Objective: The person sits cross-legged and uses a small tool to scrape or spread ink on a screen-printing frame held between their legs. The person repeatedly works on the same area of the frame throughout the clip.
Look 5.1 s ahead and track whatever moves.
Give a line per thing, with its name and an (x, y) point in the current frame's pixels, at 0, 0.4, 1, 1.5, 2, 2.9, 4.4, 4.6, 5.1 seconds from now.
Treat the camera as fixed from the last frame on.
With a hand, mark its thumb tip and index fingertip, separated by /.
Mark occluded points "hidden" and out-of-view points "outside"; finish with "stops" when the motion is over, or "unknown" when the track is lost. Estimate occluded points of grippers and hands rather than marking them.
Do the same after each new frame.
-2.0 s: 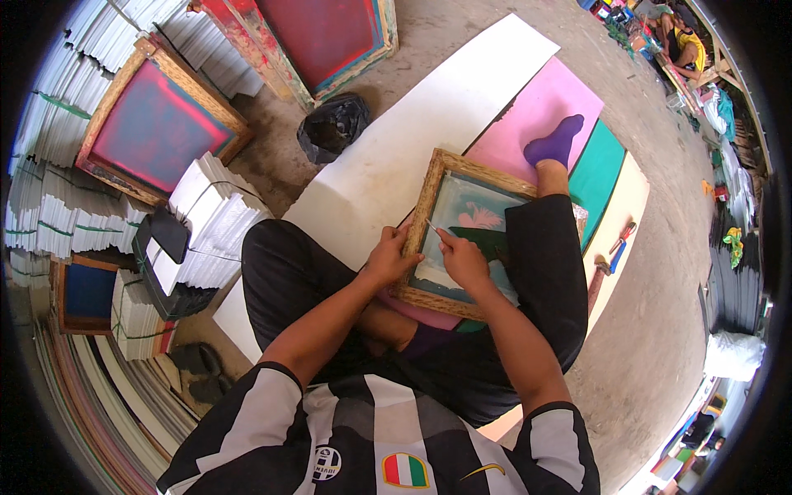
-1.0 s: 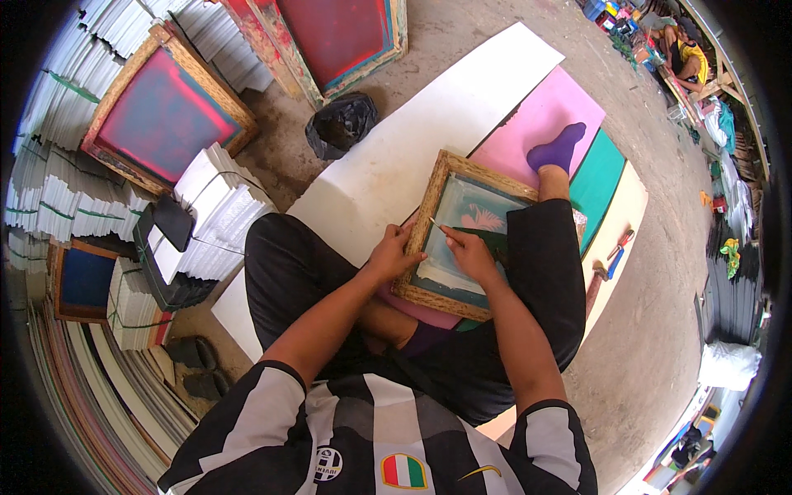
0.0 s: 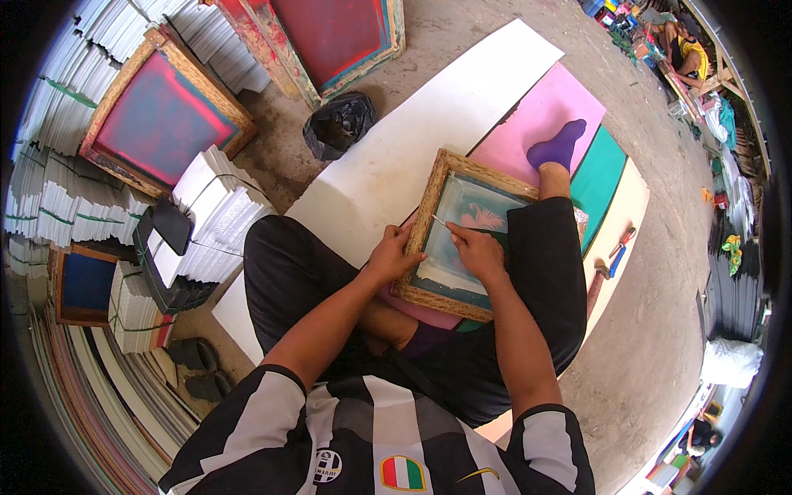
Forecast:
right hand: (455, 238)/(449, 224) (454, 239)/(449, 225) (450, 242)/(444, 224) (451, 238)/(444, 224) (451, 237)/(446, 221) (454, 241)/(449, 230) (447, 253)/(445, 239) (449, 249)/(446, 236) (450, 246)/(447, 234)

